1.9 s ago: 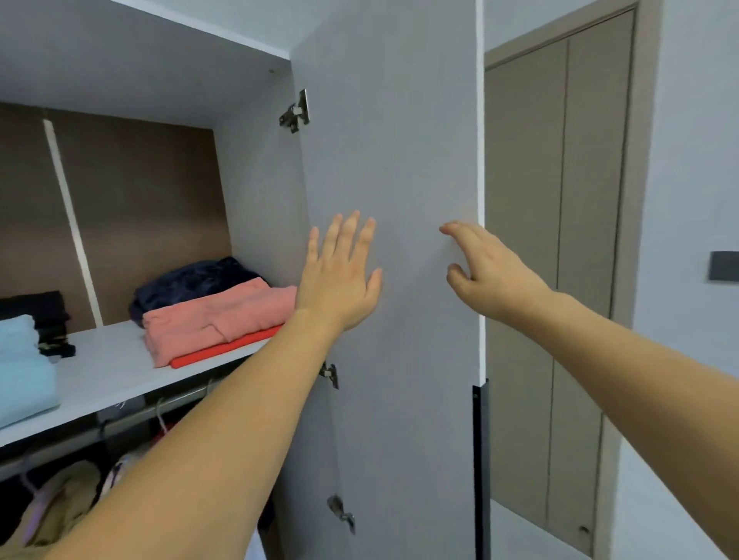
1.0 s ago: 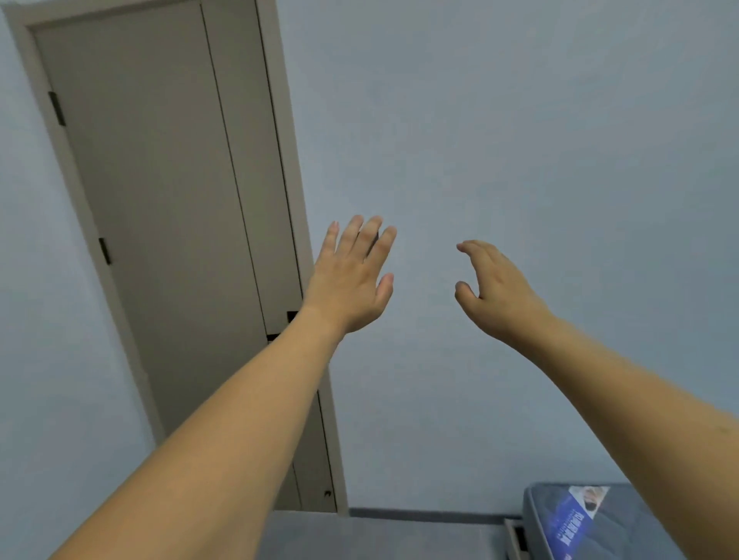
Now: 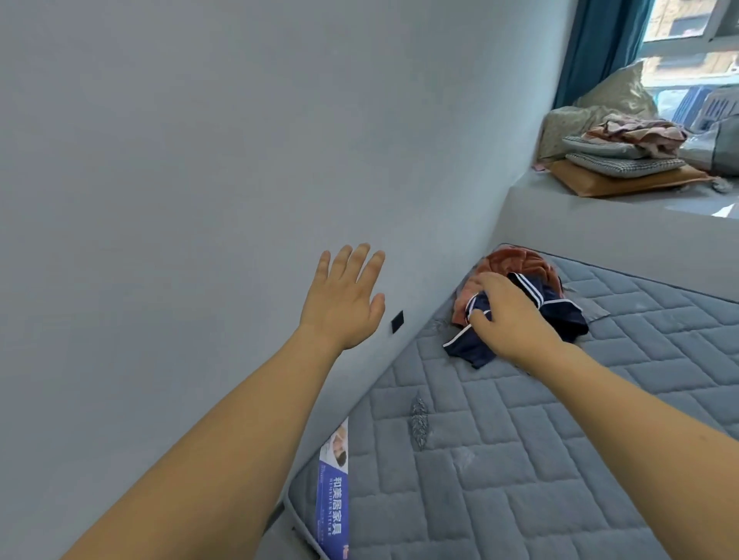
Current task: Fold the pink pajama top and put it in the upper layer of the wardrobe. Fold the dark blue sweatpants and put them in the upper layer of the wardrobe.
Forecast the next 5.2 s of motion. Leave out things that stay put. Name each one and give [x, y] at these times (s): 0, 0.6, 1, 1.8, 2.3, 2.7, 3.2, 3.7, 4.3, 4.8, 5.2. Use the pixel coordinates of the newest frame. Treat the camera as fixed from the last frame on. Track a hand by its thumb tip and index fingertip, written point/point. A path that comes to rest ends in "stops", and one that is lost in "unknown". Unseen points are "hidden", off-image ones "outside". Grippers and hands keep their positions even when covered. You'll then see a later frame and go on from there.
dark blue sweatpants with white stripes: [540, 312] [540, 312] [501, 328] [507, 319] [502, 326] [519, 365] [500, 430] [508, 450] [671, 510] outside outside
left hand: [380, 291]/[377, 249] [462, 368]/[461, 347] [479, 361]/[481, 345] [470, 399]/[476, 388] [469, 397]/[476, 386] [471, 399]/[474, 394] [387, 463]/[384, 461] [488, 398]/[480, 404] [692, 463]/[717, 463] outside outside
right hand: [480, 311]/[478, 288] [501, 378]/[507, 359] [508, 392]/[516, 381] [511, 391]/[523, 373] [512, 360]/[516, 362] [525, 420]/[529, 425] [449, 517]/[449, 529] [555, 431]/[569, 441] outside outside outside

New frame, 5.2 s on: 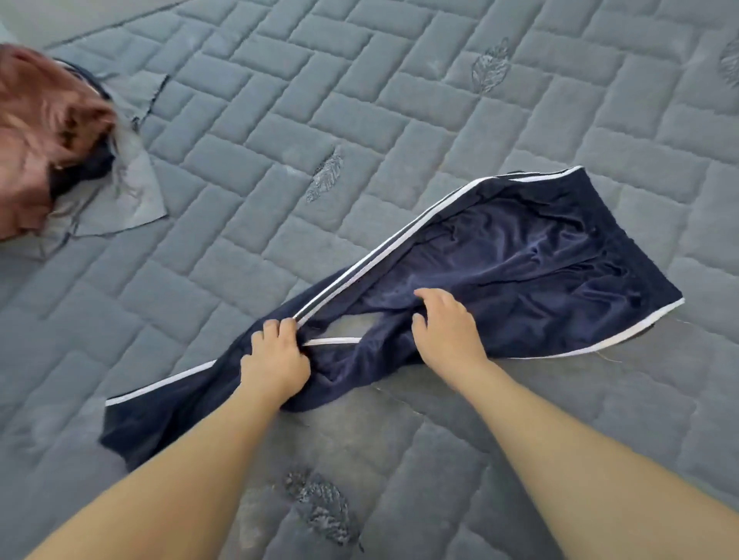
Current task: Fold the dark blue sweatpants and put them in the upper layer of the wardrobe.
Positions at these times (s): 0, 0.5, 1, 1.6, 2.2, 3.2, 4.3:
dark blue sweatpants with white stripes: [421, 277] [369, 294] [338, 235] [313, 252] [303, 252] [403, 244] [443, 262]
left hand: [295, 353]/[289, 331] [237, 391]/[237, 389] [185, 288]/[167, 289] [187, 322]/[171, 325] [72, 283]/[56, 267] [238, 278]/[204, 255] [474, 218]/[431, 181]
right hand: [420, 311]/[418, 288] [318, 326]/[321, 325] [265, 251]/[270, 206] [251, 282]/[250, 272] [263, 253]/[273, 224] [305, 221]/[308, 205] [515, 235]/[519, 201]

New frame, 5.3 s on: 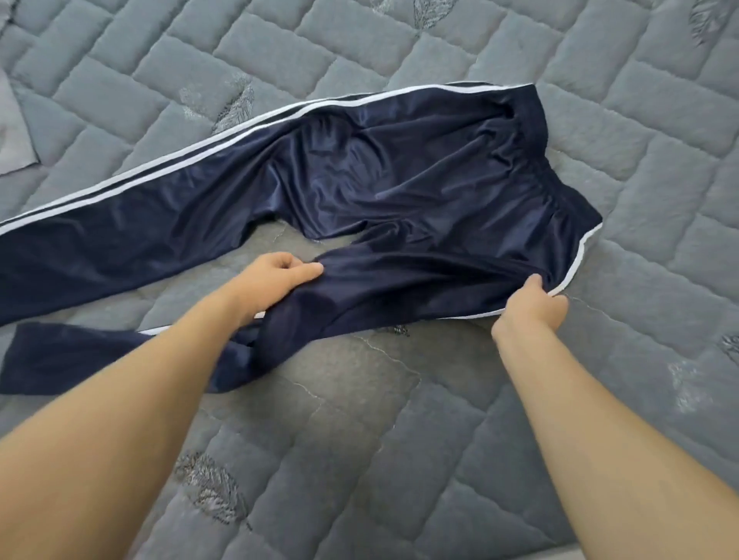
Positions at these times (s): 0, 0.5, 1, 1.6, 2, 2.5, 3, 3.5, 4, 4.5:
dark blue sweatpants with white stripes: [335, 208] [313, 228] [308, 232] [202, 267] [218, 252] [274, 251] [300, 244] [334, 241] [288, 202] [280, 206]
left hand: [326, 266]/[311, 279] [257, 350]/[264, 355] [139, 442]/[133, 435] [16, 409]/outside outside/[5, 364] [200, 417]/[192, 366] [344, 349]/[351, 342] [328, 357]/[332, 355] [257, 157]/[241, 142] [156, 354]/[146, 341]
right hand: [532, 277]/[533, 287] [417, 322]/[412, 328] [286, 398]/[287, 409] [101, 449]/[111, 456] [80, 495]/[68, 515] [321, 348]/[323, 349] [515, 285]/[521, 278] [588, 280]/[598, 277] [463, 119]/[494, 112] [203, 265]/[186, 251]

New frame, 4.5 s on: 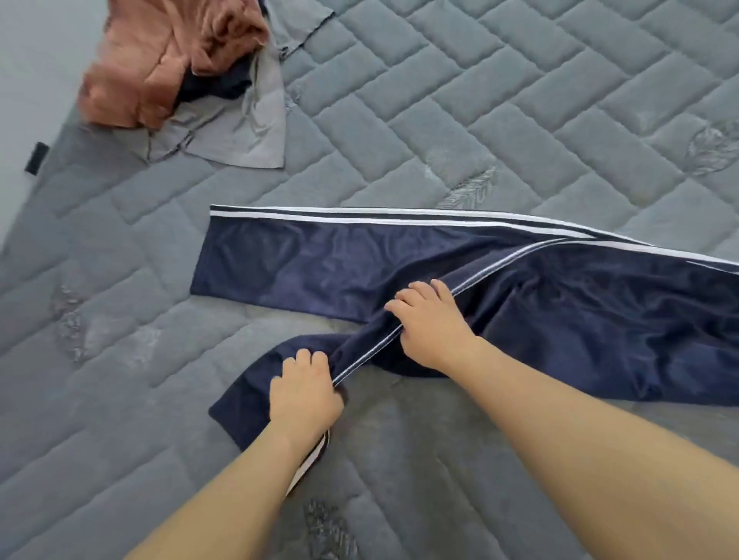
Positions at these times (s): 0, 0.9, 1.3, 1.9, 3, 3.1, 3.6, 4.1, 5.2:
dark blue sweatpants with white stripes: [508, 300] [429, 264] [415, 257] [474, 274] [666, 344] [625, 322] [620, 317] [618, 352] [591, 386]
left hand: [329, 388]/[321, 369] [226, 230]/[206, 230] [218, 226]/[202, 243] [222, 217]/[224, 217] outside/[728, 279] [617, 285]/[600, 268] [493, 281]/[472, 288] [496, 413]/[489, 408] [458, 349]/[481, 342]
right hand: [407, 323]/[390, 301] [379, 222]/[394, 208] [380, 223]/[394, 204] [411, 251]/[415, 220] outside outside outside [605, 371]/[645, 360] [589, 479]/[581, 458]

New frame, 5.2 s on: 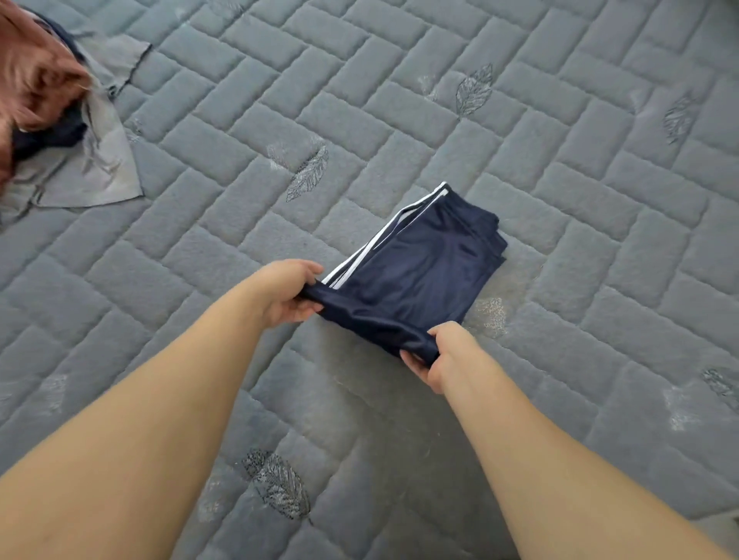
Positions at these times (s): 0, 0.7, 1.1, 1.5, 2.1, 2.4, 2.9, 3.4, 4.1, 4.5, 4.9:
dark blue sweatpants with white stripes: [404, 277] [427, 268] [426, 274] [461, 274] outside hidden hidden hidden hidden hidden hidden
left hand: [310, 284]/[324, 273] [434, 187]/[430, 180] [461, 211]/[447, 208] [520, 226]/[519, 237] unknown
right hand: [417, 339]/[420, 331] [496, 249]/[501, 256] [482, 239]/[488, 247] [552, 254]/[529, 243] unknown

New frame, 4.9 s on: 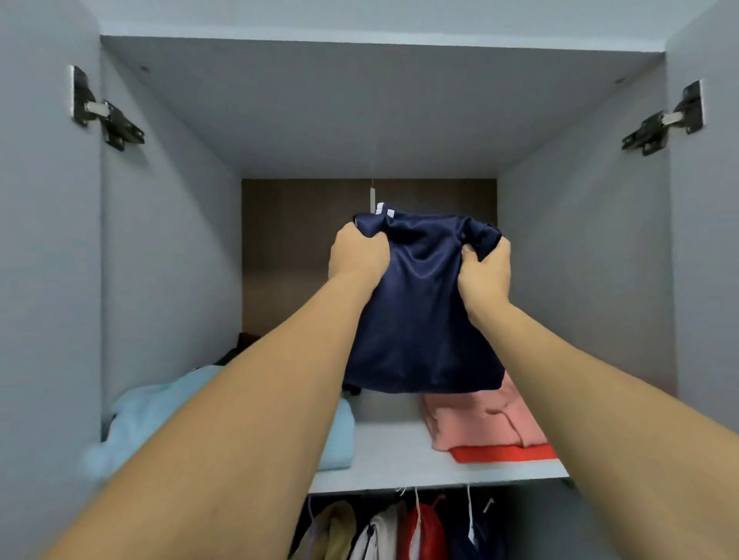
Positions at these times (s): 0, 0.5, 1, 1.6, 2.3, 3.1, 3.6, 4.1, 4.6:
dark blue sweatpants with white stripes: [424, 306] [479, 294] [471, 339] [472, 337] [484, 332] [484, 332] hidden hidden hidden
left hand: [378, 235]/[376, 231] [436, 256]/[427, 257] [428, 320]/[422, 326] [428, 321]/[404, 320] [465, 291]/[458, 272] outside unknown
right hand: [469, 244]/[482, 234] [495, 248]/[504, 231] [492, 315]/[498, 306] [483, 307]/[487, 299] [515, 290]/[525, 270] unknown

